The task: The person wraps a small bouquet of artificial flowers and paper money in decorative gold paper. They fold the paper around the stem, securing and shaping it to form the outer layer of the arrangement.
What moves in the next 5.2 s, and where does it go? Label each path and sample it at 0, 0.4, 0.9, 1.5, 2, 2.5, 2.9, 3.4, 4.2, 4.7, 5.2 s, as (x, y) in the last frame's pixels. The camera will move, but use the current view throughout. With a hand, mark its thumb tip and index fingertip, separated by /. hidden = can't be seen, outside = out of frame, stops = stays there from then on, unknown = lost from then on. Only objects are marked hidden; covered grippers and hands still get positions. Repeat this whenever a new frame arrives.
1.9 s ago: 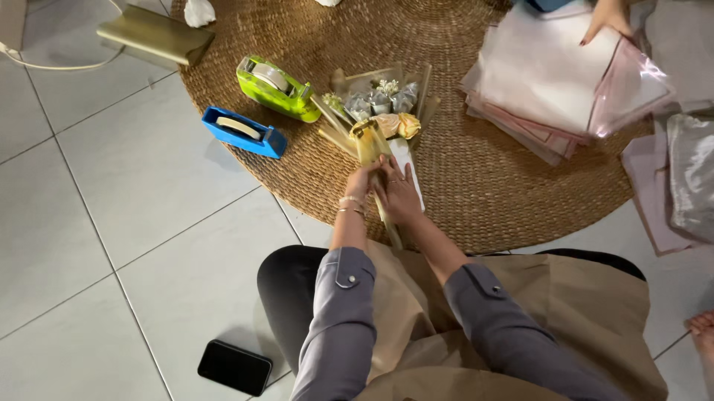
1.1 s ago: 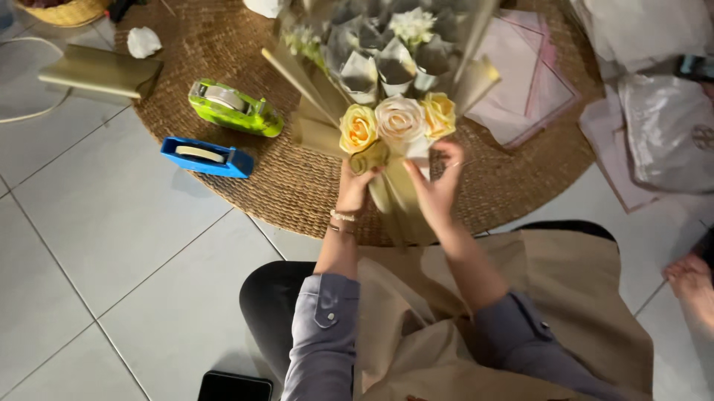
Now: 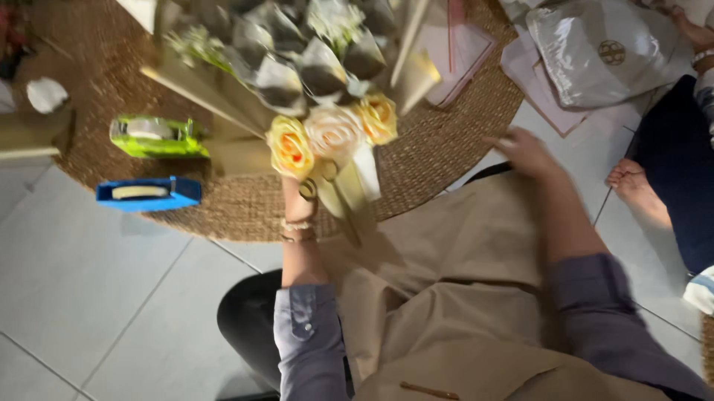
artificial flower and money bouquet: (320, 109) (308, 110) (309, 119) (308, 122) (307, 123) (308, 119) (302, 117) (241, 137) (204, 172) (206, 172) (213, 164)
gold wrapping paper sheet: (334, 198) (331, 196) (332, 205) (340, 207) (342, 207) (343, 203) (340, 202) (318, 202) (290, 212) (292, 211) (295, 209)
left hand: (311, 161)/(301, 142) (315, 170)/(290, 143) (320, 185)/(302, 164) (332, 187)/(318, 174) (334, 189)/(318, 173) (335, 185)/(322, 172) (332, 185)/(318, 170) (303, 192)/(278, 171) (271, 210)/(260, 203) (275, 212)/(263, 205) (280, 210)/(275, 203)
right hand: (474, 141)/(491, 141) (555, 190)/(570, 196) (555, 227)/(562, 228) (560, 238)/(560, 235) (563, 238)/(564, 234) (559, 253)/(555, 246) (562, 257)/(565, 237) (569, 254)/(576, 230) (566, 252)/(559, 231) (569, 242)/(567, 226) (571, 246)/(568, 224)

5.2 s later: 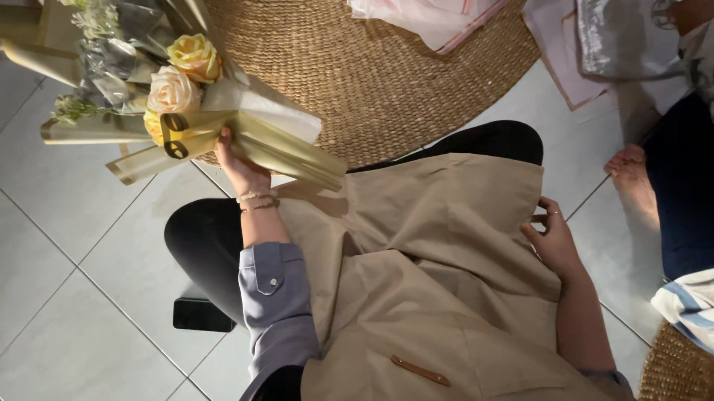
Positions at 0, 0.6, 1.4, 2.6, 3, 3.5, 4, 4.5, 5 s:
artificial flower and money bouquet: (158, 80) (240, 79) (307, 66) (278, 69) (271, 64) stops
gold wrapping paper sheet: (248, 140) (298, 163) (340, 153) (319, 133) (316, 131) (307, 129) (297, 118) stops
left hand: (229, 138)/(228, 131) (289, 137)/(294, 132) (338, 134)/(317, 108) (311, 113)/(293, 128) (306, 115)/(292, 111) (301, 114)/(287, 111) (294, 117)/(293, 106) (271, 97)/(253, 79) (286, 90)/(274, 81)
right hand: (522, 226)/(534, 203) (498, 198)/(526, 186) (306, 125)/(360, 103) (306, 120)/(338, 112) (312, 119)/(336, 97) (301, 113)/(301, 110) (300, 115)/(302, 112) (296, 130)/(291, 114) (300, 131)/(293, 115)

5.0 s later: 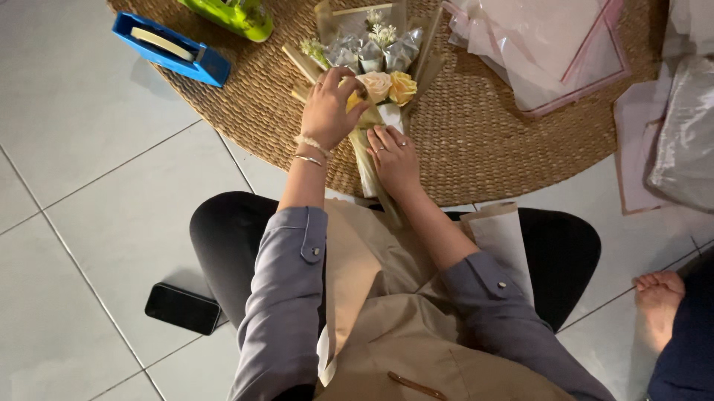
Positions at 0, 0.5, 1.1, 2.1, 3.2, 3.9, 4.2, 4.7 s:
gold wrapping paper sheet: (368, 136) (366, 127) (365, 122) (386, 186) (424, 173) (442, 192) (472, 218) (487, 195)
left hand: (375, 106)/(365, 91) (361, 106)/(331, 82) (369, 143)/(370, 130) (386, 167)/(362, 160) (364, 166)/(338, 140) (383, 200)/(341, 160) (371, 202)/(360, 182) (377, 211)/(368, 188)
right hand: (366, 149)/(366, 131) (373, 148)/(367, 137) (363, 149)/(364, 130) (389, 188)/(403, 163) (496, 180)/(507, 163) (480, 258)/(548, 205) (587, 231)/(584, 226) (593, 226)/(570, 207)

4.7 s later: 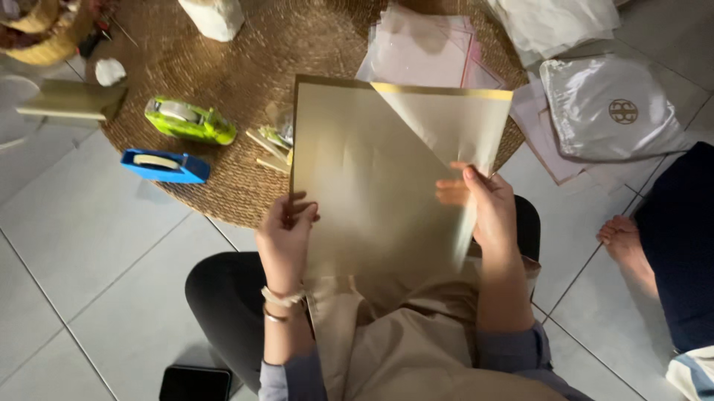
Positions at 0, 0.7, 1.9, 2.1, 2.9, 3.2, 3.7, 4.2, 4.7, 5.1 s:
gold wrapping paper sheet: (388, 178) (422, 172) (395, 203) (383, 183) (349, 193) (354, 192) (354, 202) (365, 209) (354, 222) (343, 232)
left hand: (315, 213)/(305, 200) (417, 238)/(395, 221) (375, 234)/(351, 206) (353, 222)/(335, 211) (354, 221)/(332, 212) (356, 235)/(339, 218) (366, 235)/(351, 223) (376, 237)/(356, 214) (337, 233)/(319, 206) (290, 228)/(272, 193)
right hand: (470, 175)/(456, 171) (453, 207)/(446, 200) (424, 212)/(429, 206) (432, 220)/(440, 189) (373, 247)/(387, 189) (373, 243)/(390, 195) (375, 251)/(387, 217) (382, 248)/(393, 217) (383, 266)/(386, 231) (382, 258)/(378, 236)

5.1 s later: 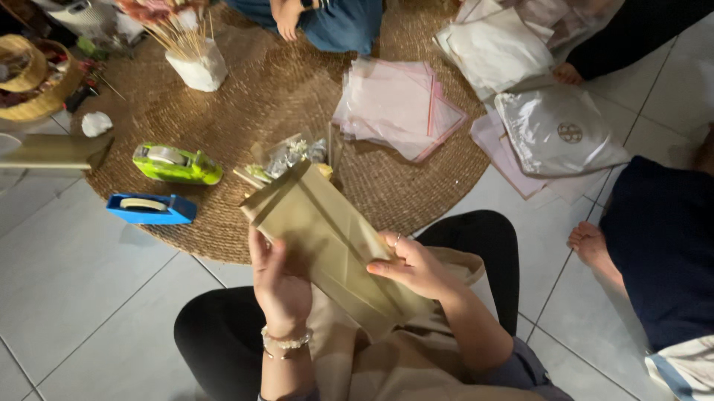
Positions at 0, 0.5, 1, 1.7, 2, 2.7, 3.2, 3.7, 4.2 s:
gold wrapping paper sheet: (332, 251) (344, 217) (330, 217) (322, 205) (319, 202) (322, 209) (326, 204) (315, 204) (290, 216)
left hand: (283, 249)/(265, 218) (321, 224)/(314, 200) (315, 216)/(301, 204) (324, 212)/(309, 204) (321, 204)/(304, 200) (319, 216)/(305, 208) (320, 208)/(311, 201) (317, 203)/(303, 199) (269, 203)/(256, 198)
right hand: (371, 273)/(365, 254) (364, 235)/(368, 223) (340, 217)/(343, 207) (327, 220)/(330, 204) (328, 224)/(331, 214) (333, 219)/(335, 210) (334, 211)/(340, 207) (337, 221)/(341, 211) (316, 238)/(317, 224)

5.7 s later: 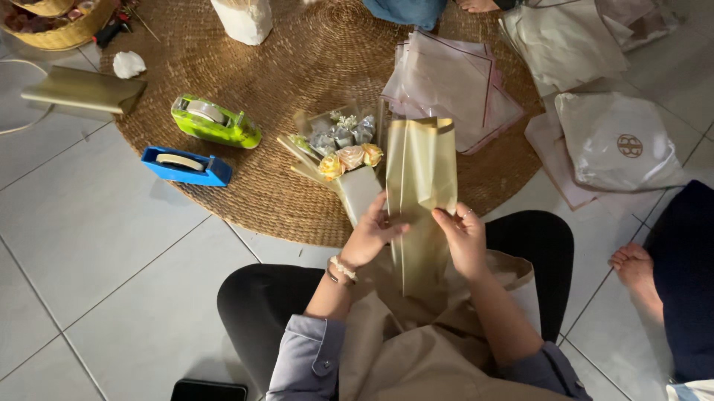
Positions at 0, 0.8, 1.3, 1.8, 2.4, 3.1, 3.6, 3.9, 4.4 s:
gold wrapping paper sheet: (422, 204) (382, 192) (363, 204) (362, 197) (355, 193) (355, 190) (364, 171) (367, 177) (360, 186)
left hand: (409, 230)/(403, 193) (358, 204)/(355, 188) (364, 207)/(353, 201) (329, 195)/(338, 179) (348, 193)/(336, 185) (351, 194)/(339, 187) (346, 191)/(337, 178) (350, 201)/(339, 181) (364, 205)/(352, 187)
right hand: (434, 218)/(437, 215) (402, 220)/(400, 208) (396, 226)/(392, 216) (390, 219)/(388, 211) (381, 218)/(382, 209) (381, 206)/(383, 210) (373, 196)/(375, 184) (386, 200)/(387, 190) (370, 202)/(371, 195)

